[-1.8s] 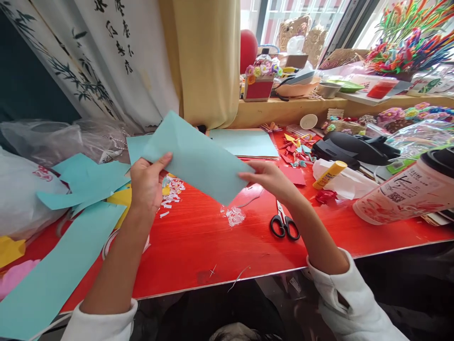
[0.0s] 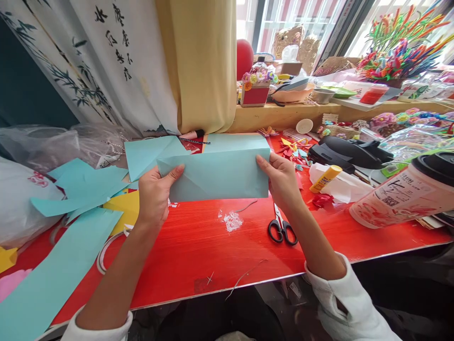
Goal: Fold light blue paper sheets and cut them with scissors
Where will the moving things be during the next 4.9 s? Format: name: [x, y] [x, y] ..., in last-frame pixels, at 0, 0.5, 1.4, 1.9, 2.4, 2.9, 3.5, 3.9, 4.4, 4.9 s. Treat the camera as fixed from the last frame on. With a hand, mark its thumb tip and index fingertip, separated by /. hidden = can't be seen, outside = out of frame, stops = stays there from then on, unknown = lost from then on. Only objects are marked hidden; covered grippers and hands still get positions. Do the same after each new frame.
light blue folded paper sheet: [214, 174] [214, 180] [210, 202] [209, 205] [210, 213] [208, 214] [207, 217] [211, 203] [218, 203] [218, 207]
left hand: [185, 165]/[181, 163] [186, 171]/[181, 168] [229, 218]/[242, 215] [229, 222]/[241, 219] [180, 246]/[197, 236] [156, 265]/[174, 247] [193, 241]/[182, 222] [208, 191]/[204, 190] [204, 167]/[207, 168] [201, 169]/[198, 179]
right hand: [258, 156]/[250, 156] [250, 164]/[251, 172] [234, 187]/[237, 192] [246, 227]/[242, 206] [257, 222]/[243, 212] [265, 215]/[253, 210] [238, 203]/[236, 197] [241, 174]/[238, 180] [229, 174]/[223, 177] [227, 175]/[224, 180]

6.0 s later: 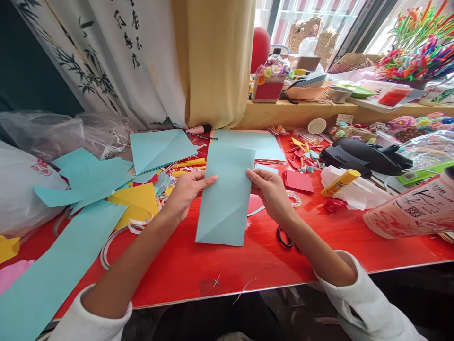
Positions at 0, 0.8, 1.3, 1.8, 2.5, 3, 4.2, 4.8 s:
light blue folded paper sheet: [226, 194] [225, 181] [229, 187] [237, 186] [226, 159] [230, 182] [236, 176] [230, 173]
left hand: [219, 176]/[219, 175] [221, 188]/[224, 178] [212, 181]/[222, 170] [221, 193]/[221, 157] [201, 160]/[209, 166] [219, 178]/[214, 159] [204, 183]/[221, 173] [221, 178]/[222, 178]
right hand: [247, 170]/[240, 177] [242, 181]/[233, 173] [266, 156]/[234, 167] [246, 173]/[239, 174] [242, 179]/[235, 177] [244, 178]/[236, 171] [253, 169]/[243, 167] [237, 183]/[231, 176]

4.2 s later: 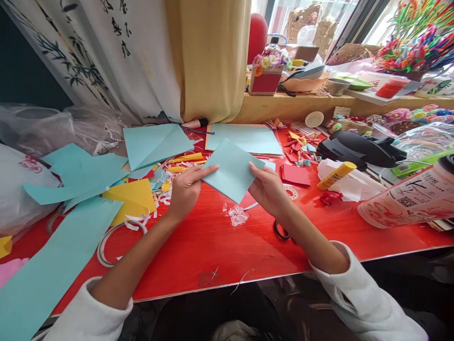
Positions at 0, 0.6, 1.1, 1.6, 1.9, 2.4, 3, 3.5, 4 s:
light blue folded paper sheet: [233, 170] [227, 167] [223, 163] [223, 168] [221, 177] [228, 199] [243, 201] [235, 201] [285, 160]
left hand: [201, 178]/[218, 166] [218, 172]/[219, 172] [216, 171]/[217, 172] [211, 167]/[213, 169] [207, 163]/[208, 170] [219, 175]/[217, 187] [229, 189]/[223, 203] [226, 176]/[227, 171] [218, 182]/[216, 193]
right hand: [250, 162]/[240, 160] [234, 176]/[228, 170] [230, 182]/[227, 182] [230, 185]/[231, 187] [231, 192]/[231, 194] [240, 168]/[239, 158] [236, 165]/[239, 174] [239, 162]/[240, 172] [301, 134]/[298, 146]

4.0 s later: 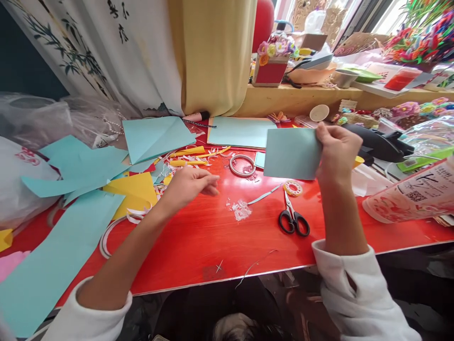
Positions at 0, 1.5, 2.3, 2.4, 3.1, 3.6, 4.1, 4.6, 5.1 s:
light blue folded paper sheet: [292, 153] [229, 208] [261, 179] [235, 197] [250, 200] [264, 180] [225, 221] [223, 218] [245, 203]
left hand: [223, 175]/[220, 187] [230, 175]/[225, 183] [212, 157]/[215, 163] [224, 165]/[225, 168] [232, 187]/[225, 196] [222, 197]/[218, 208] [224, 185]/[221, 193] [226, 187]/[217, 197] [220, 187]/[212, 197]
right hand: [311, 125]/[306, 138] [228, 171]/[241, 185] [274, 143]/[277, 159] [245, 156]/[254, 173] [246, 161]/[257, 175] [269, 147]/[278, 162] [224, 178]/[228, 186] [227, 177]/[231, 185] [243, 163]/[246, 171]

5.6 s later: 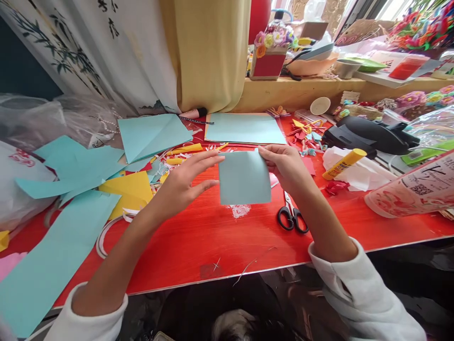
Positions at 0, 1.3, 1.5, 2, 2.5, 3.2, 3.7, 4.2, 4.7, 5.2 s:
light blue folded paper sheet: [244, 177] [215, 167] [219, 164] [216, 179] [216, 194] [219, 193] [220, 198] stops
black-handled scissors: [290, 212] [290, 212] [290, 212] [289, 209] [304, 221] [274, 241] [270, 241] [269, 243] stops
left hand: [218, 182]/[228, 158] [196, 158]/[195, 166] [202, 161]/[189, 149] [207, 172]/[209, 156] [211, 179]/[215, 166] [212, 185]/[218, 172] [214, 191]/[223, 179] [214, 193]/[224, 181] stops
right hand: [257, 147]/[259, 157] [230, 165]/[226, 165] [229, 166]/[228, 175] [288, 216]/[296, 217] [307, 230]/[297, 205] [272, 267]/[251, 226] [262, 267]/[250, 238] [261, 272]/[248, 242] [261, 270]/[247, 241] [263, 275]/[247, 242]

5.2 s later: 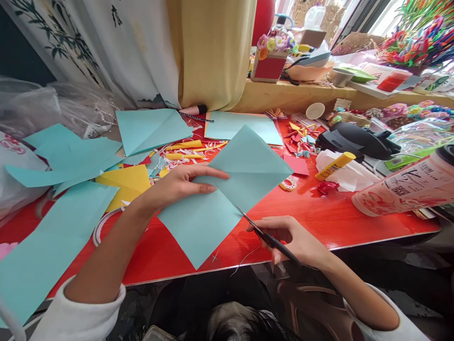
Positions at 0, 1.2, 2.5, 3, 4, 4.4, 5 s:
light blue folded paper sheet: [223, 194] [225, 198] [226, 202] [227, 204] [229, 208] [229, 210] [229, 212]
black-handled scissors: [266, 236] [261, 237] [253, 232] [251, 230] [248, 228] [246, 225] [243, 222]
left hand: [217, 187]/[226, 178] [219, 190]/[229, 181] [220, 195]/[232, 186] [222, 198]/[235, 190] [224, 201]/[237, 192] [224, 202]/[238, 193] [228, 206]/[240, 198]
right hand: [261, 264]/[246, 234] [255, 258]/[246, 240] [244, 247]/[243, 239] [241, 247]/[257, 245] [236, 243]/[247, 243] [234, 238]/[241, 235] [234, 237]/[244, 229]

